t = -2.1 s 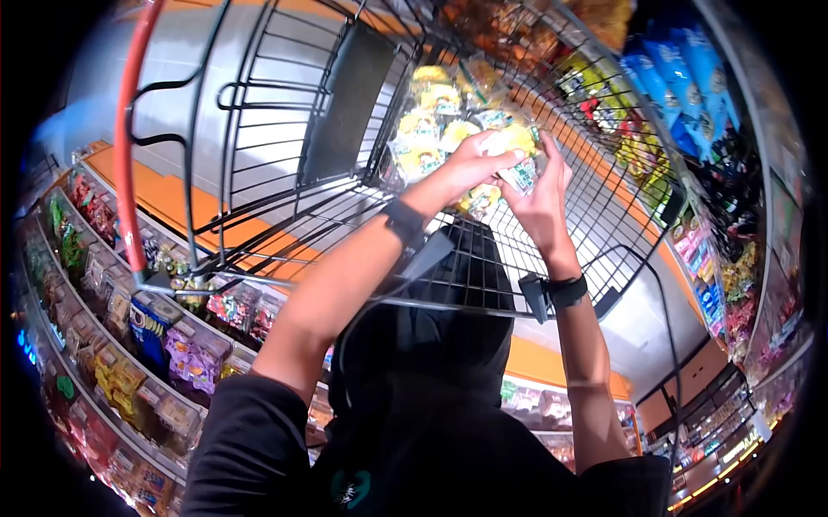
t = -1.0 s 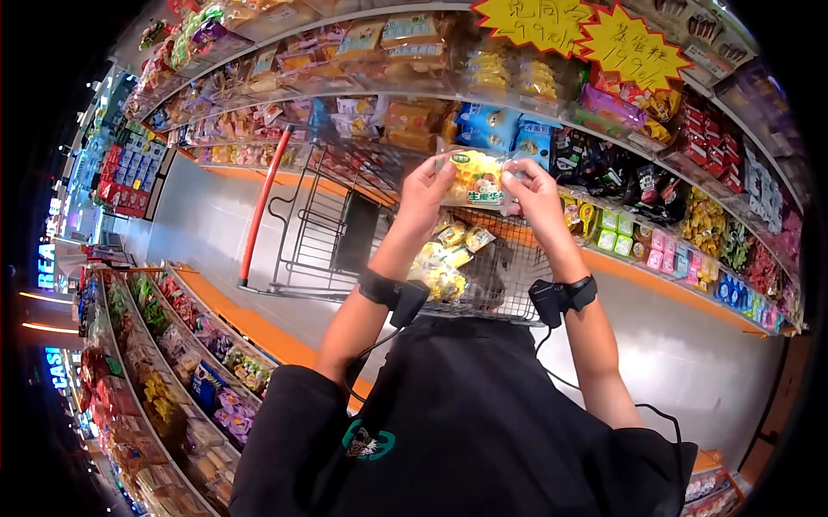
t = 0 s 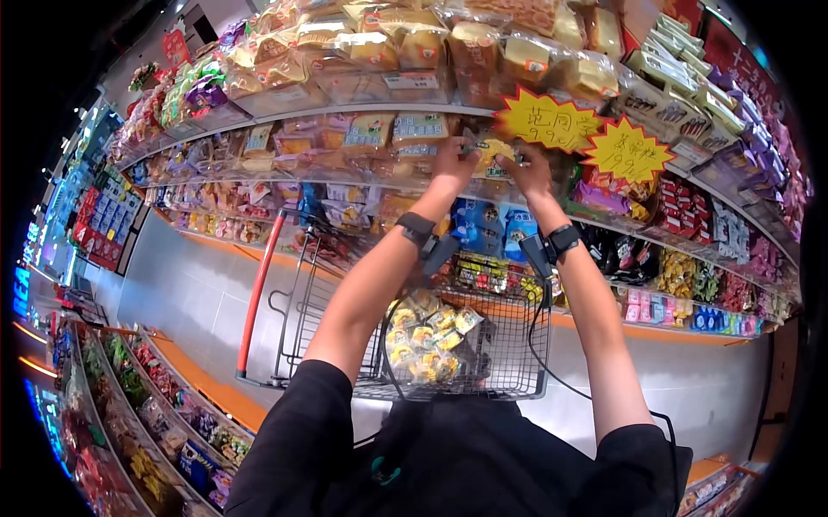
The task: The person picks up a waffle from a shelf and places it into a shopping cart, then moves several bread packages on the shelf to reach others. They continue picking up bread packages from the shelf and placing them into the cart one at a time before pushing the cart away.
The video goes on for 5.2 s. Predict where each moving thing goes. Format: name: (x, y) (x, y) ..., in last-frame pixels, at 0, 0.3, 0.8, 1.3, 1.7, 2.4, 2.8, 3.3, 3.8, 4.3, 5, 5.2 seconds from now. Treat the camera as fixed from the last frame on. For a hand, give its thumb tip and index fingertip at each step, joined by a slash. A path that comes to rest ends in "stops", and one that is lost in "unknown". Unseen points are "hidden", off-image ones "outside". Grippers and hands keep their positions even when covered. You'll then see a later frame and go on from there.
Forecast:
yellow waffle in clear wrapper: hidden hidden hidden hidden hidden (443, 335) (442, 334) (453, 288) (505, 248) (507, 248) (445, 246) (435, 241)
left hand: (478, 152)/(468, 143) (470, 157)/(462, 145) (476, 178)/(469, 147) (477, 191)/(474, 170) (436, 255)/(439, 245) (437, 338)/(432, 330) (437, 341)/(438, 327) (442, 276)/(449, 285) (490, 244)/(484, 234) (475, 244)/(481, 234) (404, 243)/(420, 233) (400, 244)/(408, 225)
right hand: (500, 159)/(514, 150) (496, 161)/(506, 160) (494, 154)/(504, 144) (492, 158)/(502, 143) (477, 233)/(486, 221) (446, 339)/(454, 347) (446, 326)/(446, 337) (460, 285)/(462, 283) (513, 252)/(514, 244) (526, 272)/(529, 238) (473, 240)/(468, 220) (461, 252)/(459, 221)

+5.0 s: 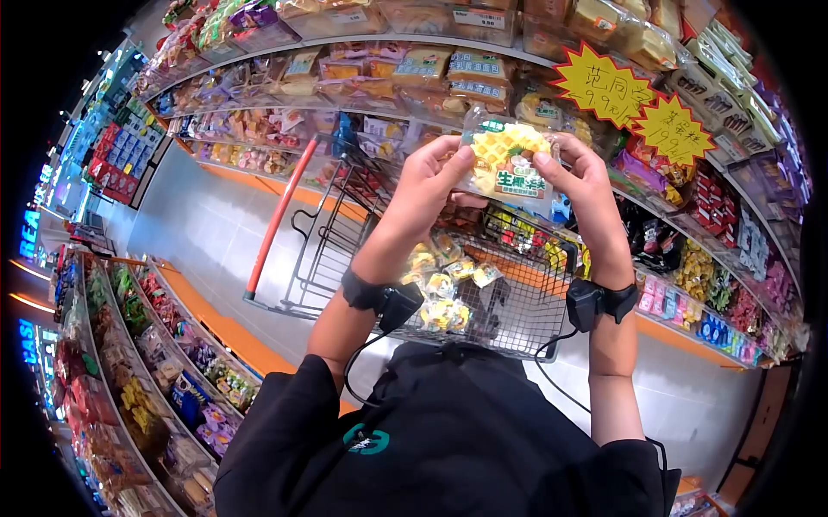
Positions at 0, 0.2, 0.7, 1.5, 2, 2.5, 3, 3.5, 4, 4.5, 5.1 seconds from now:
yellow waffle in clear wrapper: (508, 160) (500, 152) (504, 147) (548, 112) (533, 108) (540, 114) (539, 117) (543, 111) (533, 101) (531, 98) (538, 101)
left hand: (469, 148)/(483, 145) (464, 150)/(471, 137) (470, 150)/(476, 132) (538, 139)/(527, 115) (547, 159)/(545, 127) (541, 135)/(532, 107) (540, 136)/(526, 101) (543, 134)/(529, 98) (526, 154)/(523, 118) (505, 162)/(502, 127) (454, 233)/(447, 217)
right hand: (540, 156)/(533, 141) (528, 165)/(527, 137) (533, 165)/(532, 135) (557, 112)/(560, 105) (546, 120)/(545, 110) (564, 99)/(563, 91) (565, 101)/(563, 94) (552, 103)/(549, 96) (541, 94)/(547, 93) (536, 90)/(542, 91) (479, 208)/(483, 193)

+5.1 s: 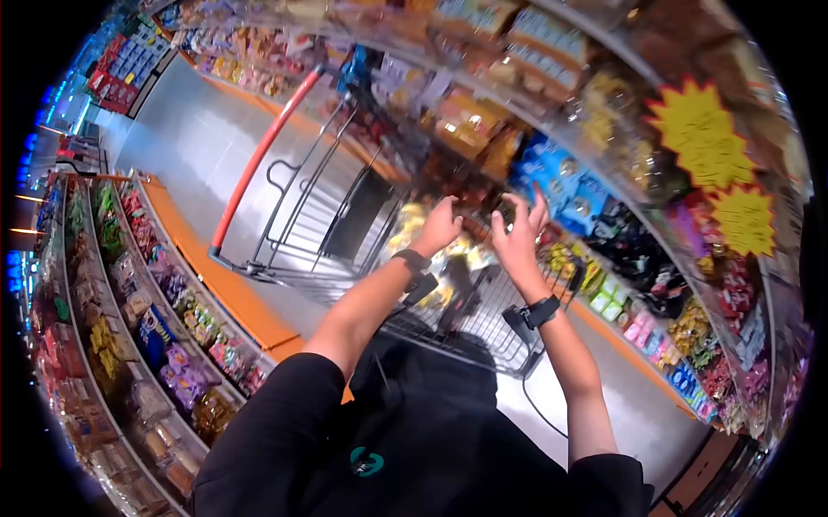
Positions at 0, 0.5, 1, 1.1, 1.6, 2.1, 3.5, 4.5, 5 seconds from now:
yellow waffle in clear wrapper: (457, 246) (453, 243) (443, 248) (445, 247) (528, 264) (579, 201) (600, 117) (602, 101) hidden
left hand: (460, 218)/(455, 197) (431, 257)/(426, 243) (429, 237)/(423, 232) (434, 241)/(420, 228) (515, 258)/(513, 244) (567, 198)/(552, 180) (603, 139)/(618, 96) (463, 257)/(475, 230) (429, 257)/(427, 235)
right hand: (499, 210)/(510, 193) (448, 249)/(467, 243) (449, 251)/(454, 242) (452, 255)/(454, 243) (531, 269)/(538, 253) (645, 253)/(640, 232) (621, 107)/(623, 103) (542, 260)/(541, 256) (483, 267)/(494, 259)

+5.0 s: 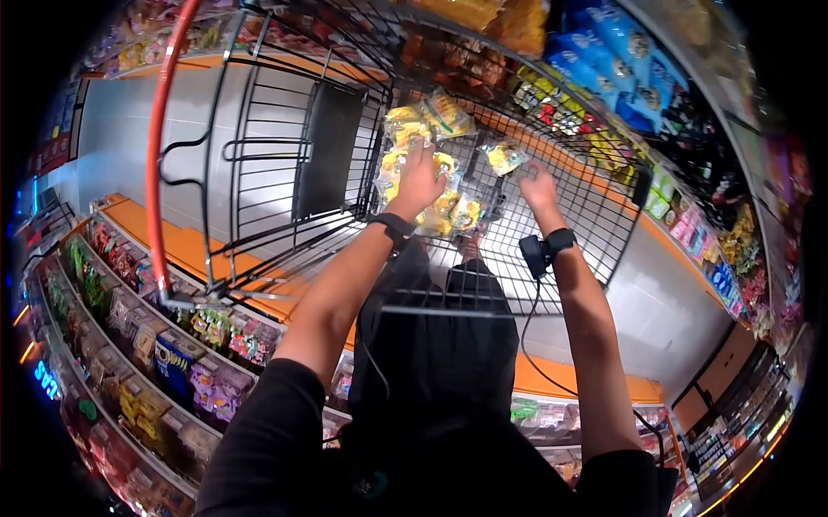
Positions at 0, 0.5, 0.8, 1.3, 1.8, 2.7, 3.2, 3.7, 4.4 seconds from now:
yellow waffle in clear wrapper: (505, 158) (498, 158) (543, 171) hidden hidden hidden hidden hidden hidden
left hand: (442, 177)/(433, 147) (442, 197)/(439, 160) (547, 177)/(540, 120) unknown
right hand: (517, 176)/(528, 163) (495, 162)/(513, 162) (538, 189)/(555, 169) (773, 156)/(780, 129) unknown

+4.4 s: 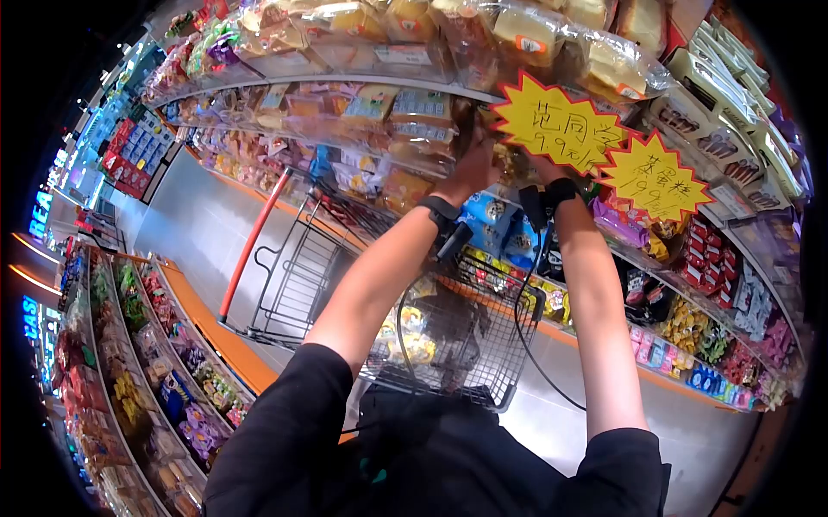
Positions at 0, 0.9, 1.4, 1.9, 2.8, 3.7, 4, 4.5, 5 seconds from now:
yellow waffle in clear wrapper: (508, 158) (506, 163) (497, 158) (483, 141) hidden hidden hidden hidden hidden
yellow waffle in clear wrapper: hidden hidden hidden hidden (413, 280) (430, 302) (473, 286) (516, 200) (528, 188)
yellow waffle in clear wrapper: hidden hidden hidden hidden (391, 292) (441, 283) (453, 225) (469, 161) (490, 155)
left hand: (501, 163)/(497, 127) (497, 175)/(502, 151) (491, 178)/(498, 143) (454, 244)/(462, 228) (398, 299)/(396, 287) (423, 292)/(422, 280) (429, 233)/(437, 232) (465, 177)/(468, 172) (488, 153)/(488, 139)
right hand: (521, 142)/(522, 138) (519, 151)/(527, 141) (509, 141)/(512, 137) (493, 198)/(507, 177) (422, 280)/(434, 282) (442, 300)/(442, 301) (479, 277)/(486, 278) (541, 213)/(543, 207) (540, 207)/(545, 188)

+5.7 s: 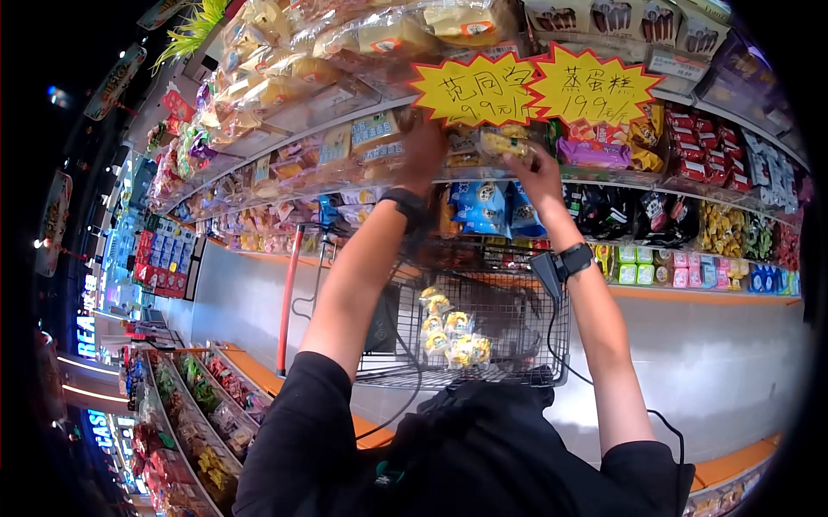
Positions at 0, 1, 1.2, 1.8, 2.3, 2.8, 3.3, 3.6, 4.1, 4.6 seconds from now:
yellow waffle in clear wrapper: (505, 146) (453, 141) (440, 146) (448, 140) (457, 141) (450, 139) (443, 136) (435, 129) (441, 124) (464, 111)
left hand: (445, 129)/(444, 116) (433, 146)/(440, 147) (438, 166)/(433, 155) (455, 168)/(439, 150) (459, 159)/(444, 134) (458, 142)/(440, 118) (452, 166)/(432, 125) (452, 161)/(438, 127) stops
right hand: (506, 156)/(517, 146) (472, 146)/(461, 126) (452, 141)/(444, 126) (460, 157)/(476, 125) (466, 146)/(469, 130) (451, 128)/(459, 126) (447, 137)/(462, 125) (449, 139)/(456, 130) (471, 112)/(474, 106) (496, 87)/(480, 73)

